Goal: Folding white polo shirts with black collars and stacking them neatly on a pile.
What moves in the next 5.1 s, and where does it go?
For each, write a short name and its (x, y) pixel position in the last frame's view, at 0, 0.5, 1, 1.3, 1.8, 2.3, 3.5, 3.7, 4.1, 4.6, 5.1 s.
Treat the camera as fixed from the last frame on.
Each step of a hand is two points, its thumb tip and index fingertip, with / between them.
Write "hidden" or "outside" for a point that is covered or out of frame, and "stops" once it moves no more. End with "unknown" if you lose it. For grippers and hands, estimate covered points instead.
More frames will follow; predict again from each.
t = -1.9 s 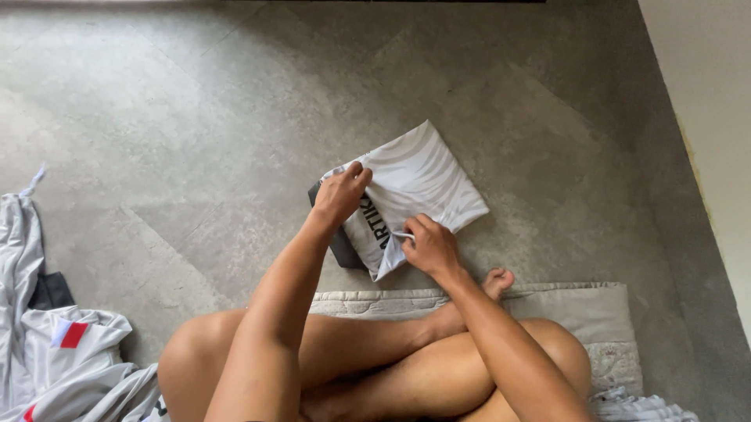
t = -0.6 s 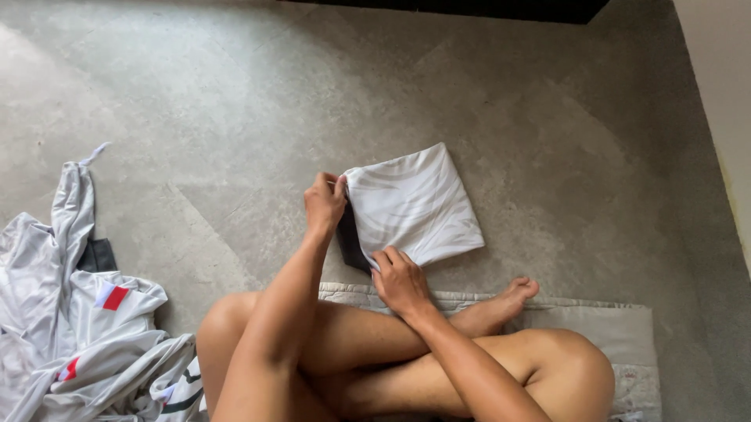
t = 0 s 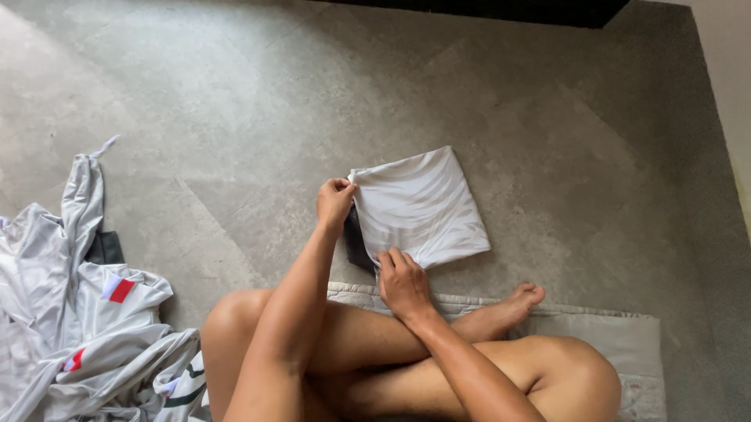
white polo shirt with black collar: (417, 211) (415, 213) (415, 213) (414, 213) (415, 216) (419, 215) (439, 207) stops
left hand: (355, 188)/(351, 186) (351, 182)/(343, 178) (351, 183)/(340, 174) (350, 183)/(335, 175) (386, 209)/(372, 178) (390, 208)/(372, 176) (385, 230)/(367, 242) (394, 237)/(375, 251) (397, 236)/(378, 237) (396, 237)/(379, 233) (398, 231)/(385, 233)
right hand: (381, 271)/(380, 261) (368, 279)/(370, 268) (365, 286)/(375, 287) (365, 291)/(374, 290) (368, 285)/(359, 257) (358, 303)/(355, 266) (401, 247)/(440, 211) (380, 264)/(389, 233) (383, 267)/(397, 226) (396, 254)/(396, 229) (398, 252)/(402, 232)

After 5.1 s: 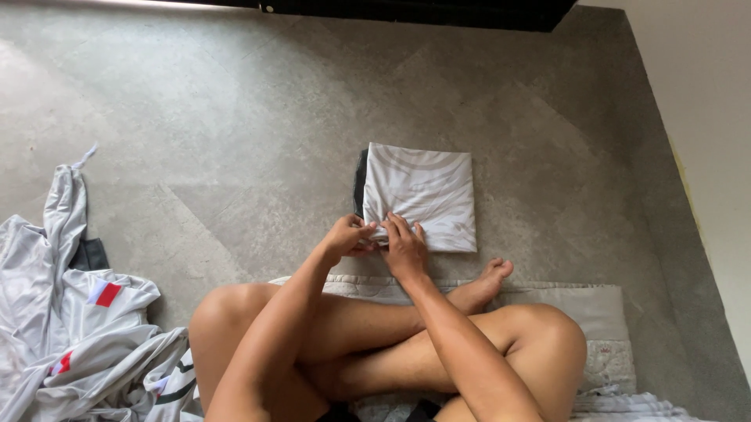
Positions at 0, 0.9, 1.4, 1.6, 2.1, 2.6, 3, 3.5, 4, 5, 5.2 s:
white polo shirt with black collar: (417, 198) (412, 194) (416, 204) (413, 208) (400, 215) (373, 237) (384, 223) (389, 203) (393, 199) (389, 221) (389, 222)
left hand: (378, 222)/(366, 226) (330, 209)/(333, 184) (333, 219)/(355, 194) (348, 219)/(357, 201) (354, 196)/(353, 192) (334, 214)/(333, 214) (350, 199)/(334, 192) (347, 214)/(332, 202) (369, 220)/(351, 202) (331, 189)/(332, 185) (339, 178)/(339, 177)
right hand: (379, 244)/(382, 224) (404, 227)/(404, 217) (434, 223)/(435, 221) (438, 220)/(439, 220) (429, 228)/(426, 229) (409, 235)/(402, 233) (425, 202)/(425, 206) (432, 213)/(464, 205) (417, 228)/(455, 200) (450, 204)/(456, 198) (451, 190)/(455, 187)

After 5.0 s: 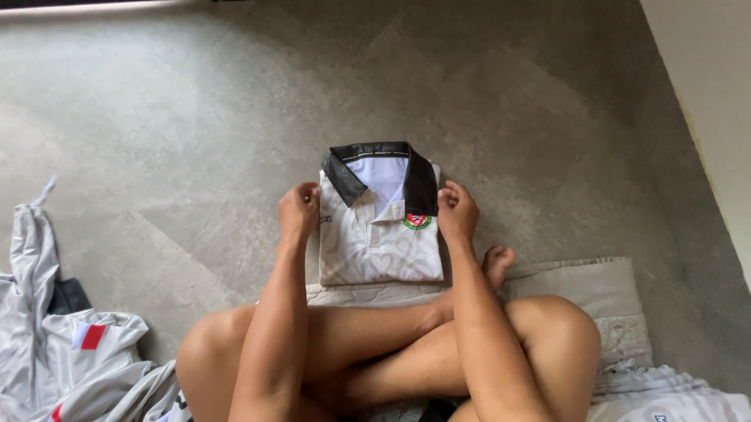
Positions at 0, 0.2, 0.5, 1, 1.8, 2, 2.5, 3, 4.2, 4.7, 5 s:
left hand: (314, 191)/(315, 186) (321, 178)/(321, 177) (326, 170)/(322, 173) (326, 168)/(316, 163) (307, 166)/(301, 159) (318, 165)/(312, 166) (342, 174)/(335, 164) (355, 187)/(345, 166) (374, 196)/(366, 185) stops
right hand: (442, 193)/(448, 185) (442, 178)/(446, 173) (434, 175)/(439, 167) (438, 166)/(447, 160) (437, 170)/(449, 148) (424, 170)/(430, 161) (370, 199)/(363, 178) (408, 211)/(420, 187) (382, 217)/(375, 201) (399, 203)/(397, 180) (387, 214)/(382, 186)

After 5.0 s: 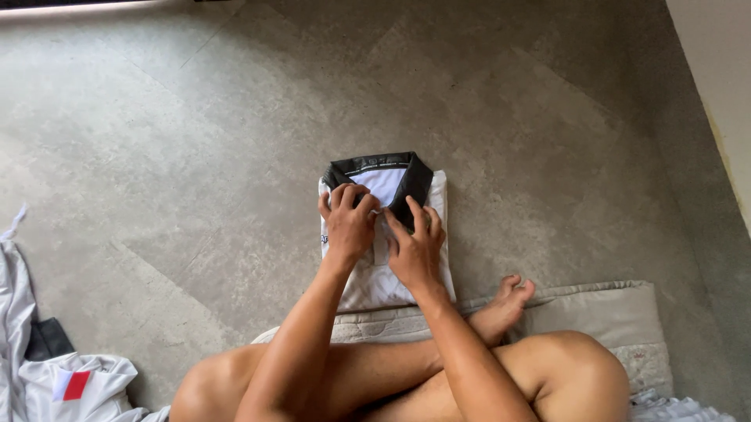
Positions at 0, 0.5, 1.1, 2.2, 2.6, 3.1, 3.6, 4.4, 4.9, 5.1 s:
left hand: (374, 214)/(373, 210) (385, 208)/(377, 204) (377, 208)/(371, 206) (380, 206)/(370, 208) (388, 222)/(375, 202) (397, 226)/(408, 196) (409, 234)/(403, 197) (359, 199)/(364, 188) (322, 182)/(317, 178) (326, 183)/(321, 174)
right hand: (391, 239)/(386, 212) (396, 226)/(396, 201) (388, 234)/(387, 205) (382, 238)/(386, 207) (382, 244)/(388, 208) (406, 213)/(420, 183) (409, 221)/(425, 190) (406, 244)/(430, 218) (355, 256)/(353, 228) (343, 254)/(342, 218)

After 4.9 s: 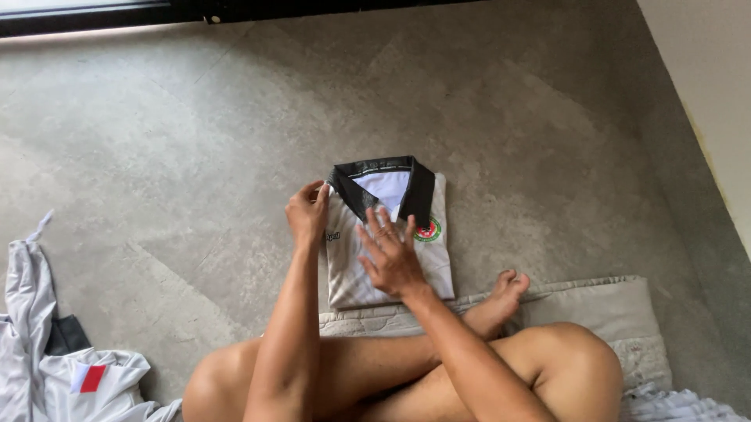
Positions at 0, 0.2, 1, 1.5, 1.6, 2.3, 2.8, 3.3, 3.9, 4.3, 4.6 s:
left hand: (326, 187)/(322, 183) (330, 187)/(325, 179) (323, 177)/(322, 170) (384, 222)/(367, 191) (388, 220)/(370, 188) (380, 215)/(371, 209) (378, 214)/(377, 212) (380, 213)/(379, 211) (389, 218)/(386, 202) (397, 230)/(390, 200) (398, 235)/(391, 202)
right hand: (358, 254)/(355, 227) (346, 253)/(345, 219) (354, 252)/(365, 208) (413, 213)/(425, 185) (403, 215)/(415, 187) (402, 231)/(403, 208) (391, 237)/(388, 202) (387, 235)/(392, 205) (386, 232)/(393, 206) (402, 239)/(398, 207) (409, 211)/(422, 183)

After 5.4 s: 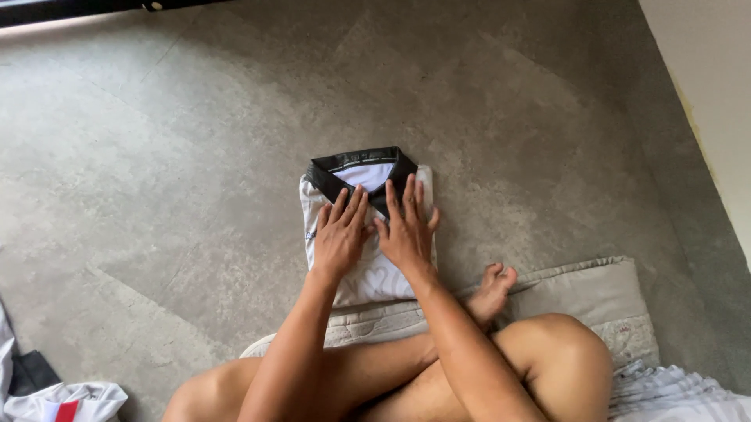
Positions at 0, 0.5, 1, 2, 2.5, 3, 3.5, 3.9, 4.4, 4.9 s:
left hand: (373, 231)/(365, 194) (363, 219)/(355, 206) (364, 234)/(358, 216) (364, 225)/(359, 204) (362, 219)/(361, 207) (374, 224)/(356, 214) (310, 202)/(310, 195) (329, 243)/(301, 239) (334, 230)/(324, 233) (336, 236)/(328, 221)
right hand: (374, 221)/(389, 182) (377, 216)/(381, 216) (376, 219)/(379, 221) (362, 254)/(360, 230) (371, 252)/(368, 239) (386, 238)/(409, 206) (409, 226)/(412, 208) (416, 224)/(432, 205) (411, 222)/(423, 214) (411, 228)/(416, 201)

